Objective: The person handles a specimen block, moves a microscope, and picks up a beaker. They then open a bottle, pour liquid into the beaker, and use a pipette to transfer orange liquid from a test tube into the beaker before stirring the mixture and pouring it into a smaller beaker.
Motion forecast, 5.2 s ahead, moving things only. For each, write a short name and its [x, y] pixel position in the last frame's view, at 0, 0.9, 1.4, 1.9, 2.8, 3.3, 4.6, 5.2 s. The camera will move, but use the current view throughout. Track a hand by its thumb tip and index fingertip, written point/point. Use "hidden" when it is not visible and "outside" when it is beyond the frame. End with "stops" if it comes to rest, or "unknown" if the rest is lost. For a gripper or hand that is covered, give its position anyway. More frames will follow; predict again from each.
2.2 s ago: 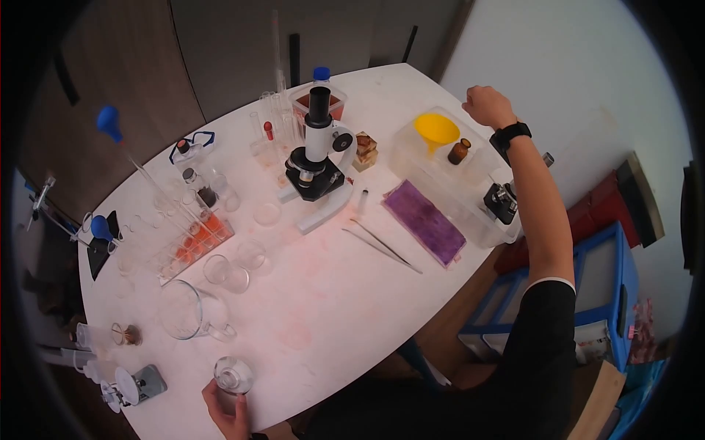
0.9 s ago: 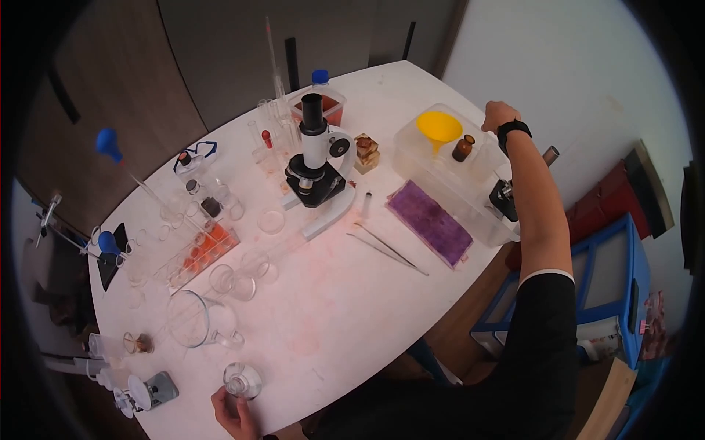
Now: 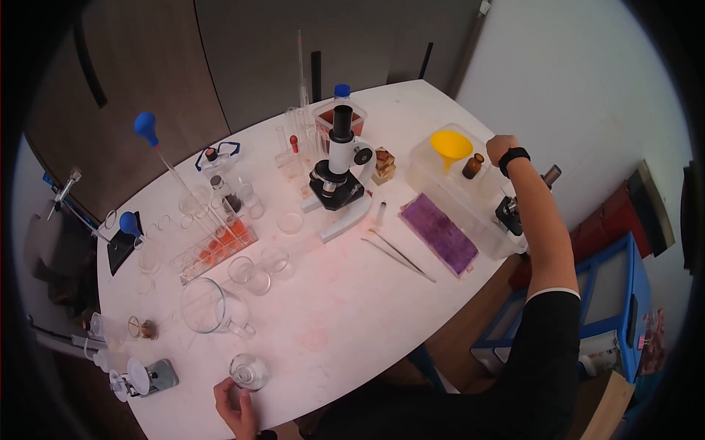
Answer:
clear plastic bin with funnel, brown bottle and small microscope: [467, 192] [467, 193] [467, 193] [465, 194] [467, 180] [452, 151] [424, 126] [425, 133]
left hand: [243, 391]/[234, 380] [244, 394]/[235, 385] [244, 394]/[236, 385] [244, 394]/[234, 386] [244, 393]/[234, 384] [244, 394]/[234, 385] [240, 403]/[224, 386] [226, 399]/[215, 379]
right hand: [497, 155]/[496, 154] [503, 174]/[509, 159] [526, 263]/[534, 255] [519, 253]/[527, 246] [509, 234]/[517, 237] [494, 191]/[501, 193] [441, 145]/[440, 146] [266, 375]/[248, 359]

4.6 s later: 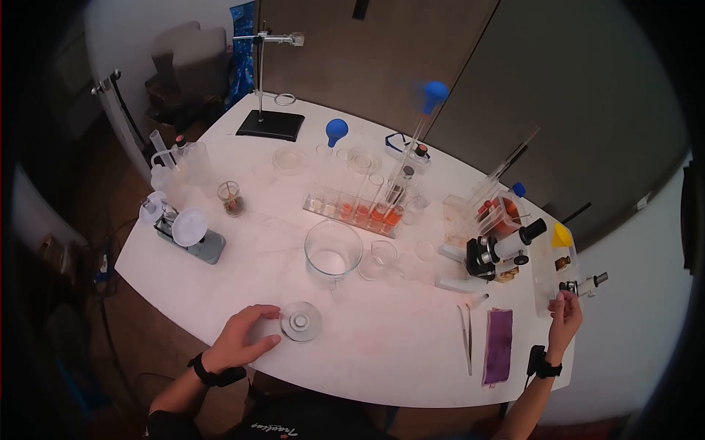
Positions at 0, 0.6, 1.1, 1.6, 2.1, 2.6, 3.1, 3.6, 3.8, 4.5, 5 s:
left hand: [278, 339]/[278, 316] [281, 331]/[279, 305] [256, 275]/[286, 287] [273, 281]/[284, 287] [288, 280]/[295, 283] [281, 251]/[286, 247] [302, 250]/[314, 237] [300, 251]/[313, 242] [302, 251]/[313, 242] [230, 242]/[246, 229] [176, 130]/[171, 124]
right hand: [563, 294]/[560, 294] [330, 341]/[332, 319] [308, 344]/[316, 312] [300, 347]/[313, 309] [313, 347]/[327, 307] [323, 345]/[333, 309] [328, 342]/[338, 317] [336, 330]/[348, 315] [350, 317]/[358, 307] [350, 321]/[354, 316] [345, 326]/[354, 321]

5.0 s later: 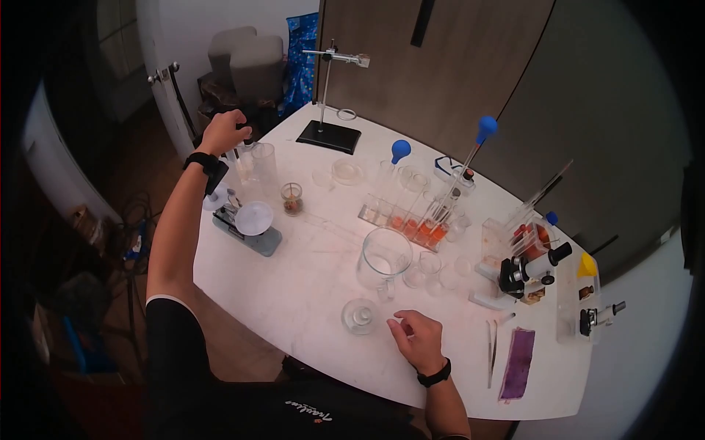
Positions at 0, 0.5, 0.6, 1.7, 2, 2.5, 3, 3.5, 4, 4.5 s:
flat clear plastic bottle: [249, 157] [247, 158] [246, 158] [284, 117] [387, 239] [402, 268] [453, 246] [492, 238] stops
black bottle cap with pink top: [241, 128] hidden hidden [282, 56] [415, 148] [434, 179] [498, 163] [546, 164] [536, 161] [542, 164]
left hand: [247, 129]/[241, 122] [246, 140]/[242, 135] [249, 139]/[243, 134] [283, 61]/[284, 61] [412, 172]/[434, 165] [424, 196]/[472, 212] [428, 180]/[472, 195] [480, 252]/[465, 253] [472, 258]/[454, 270] [477, 275]/[446, 288]
right hand: [391, 322]/[399, 319] [393, 321]/[398, 317] [392, 321]/[398, 317] [398, 322]/[402, 316] [432, 316]/[417, 264] [447, 343]/[403, 301] [469, 324]/[465, 285] [507, 311]/[500, 268] [499, 308]/[494, 268] [505, 309]/[496, 266]

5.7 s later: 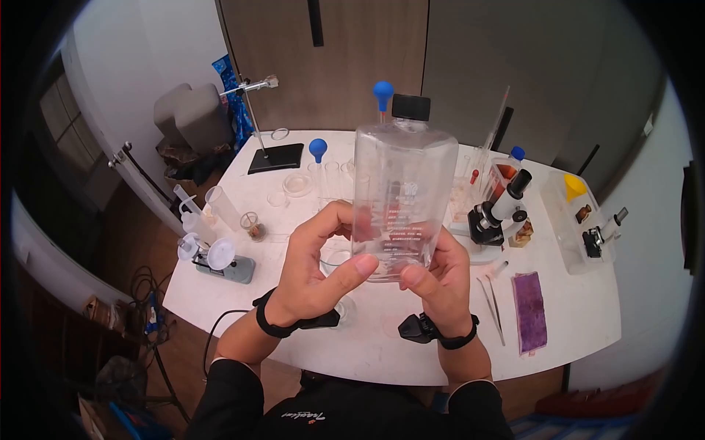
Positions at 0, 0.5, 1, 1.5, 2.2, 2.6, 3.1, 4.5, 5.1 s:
flat clear plastic bottle: [401, 201] [364, 214] [369, 219] [368, 223] [370, 220] [369, 224] [365, 227] [360, 234] [357, 235]
black bottle cap with pink top: [411, 108] [363, 134] [370, 152] [370, 158] [368, 144] [363, 143] [359, 144] [351, 151] [348, 152]
left hand: [369, 264]/[371, 229] [361, 253]/[364, 219] [363, 250]/[364, 226] [362, 255]/[362, 229] [356, 241]/[362, 233] [348, 241]/[362, 233] [340, 244]/[363, 223] [316, 241]/[360, 224] [310, 235]/[358, 220]
right hand: [405, 275]/[399, 231] [370, 280]/[375, 244] [368, 265]/[372, 236] [366, 269]/[370, 240] [373, 271]/[374, 248] [375, 275]/[374, 254] [376, 278]/[371, 256] [374, 287]/[368, 265] [372, 286]/[365, 264]

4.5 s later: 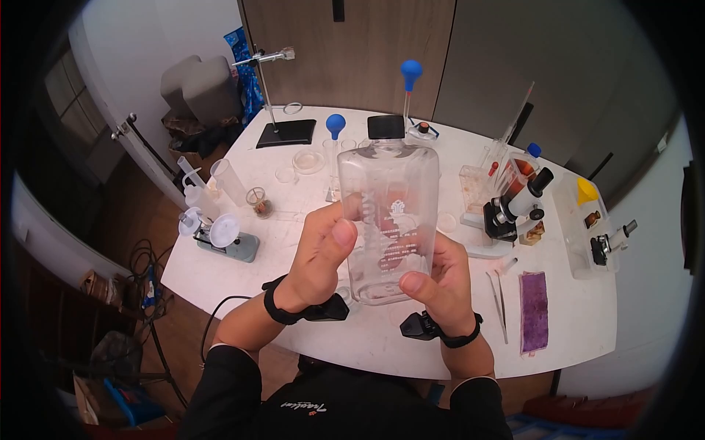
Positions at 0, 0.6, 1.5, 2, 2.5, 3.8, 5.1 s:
flat clear plastic bottle: [389, 221] [385, 222] [360, 236] [353, 237] [343, 232] [344, 231] [347, 239]
black bottle cap with pink top: [386, 128] [382, 129] [351, 145] [345, 149] [334, 144] [337, 144] [340, 148]
left hand: [342, 226]/[388, 210] [337, 220]/[385, 205] [280, 196]/[399, 195] [268, 225]/[403, 204] [245, 219]/[392, 206] [262, 208]/[392, 198] [261, 216]/[395, 205]
right hand: [401, 280]/[393, 255] [398, 279]/[389, 253] [378, 288]/[369, 267] [369, 295]/[360, 268] [352, 316]/[340, 280] [348, 311]/[338, 278] [350, 319]/[340, 283]

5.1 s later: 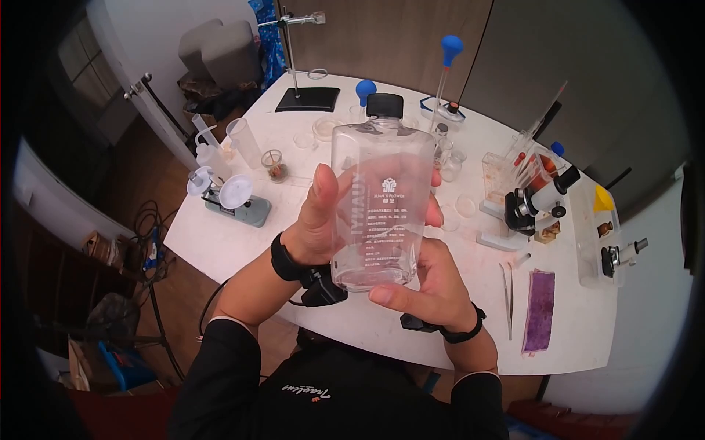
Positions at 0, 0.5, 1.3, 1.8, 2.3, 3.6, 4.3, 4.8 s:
flat clear plastic bottle: [381, 206] [378, 209] [378, 223] [381, 216] [385, 223] [371, 223] [367, 224] [410, 333]
black bottle cap with pink top: [384, 106] [382, 111] [388, 147] [366, 168] [391, 208] [349, 193] [280, 160] [295, 160]
left hand: [291, 167]/[434, 176] [304, 175]/[430, 178] [346, 257]/[421, 197] [347, 188]/[396, 156] [387, 239]/[409, 190] [382, 206]/[380, 156] [304, 166]/[313, 130] [292, 162]/[325, 148]
right hand: [373, 297]/[364, 256] [370, 298]/[361, 258] [368, 282]/[363, 241] [368, 258]/[376, 214] [372, 249]/[381, 210] [365, 247]/[375, 208] [365, 249]/[377, 210] [372, 313]/[389, 261]

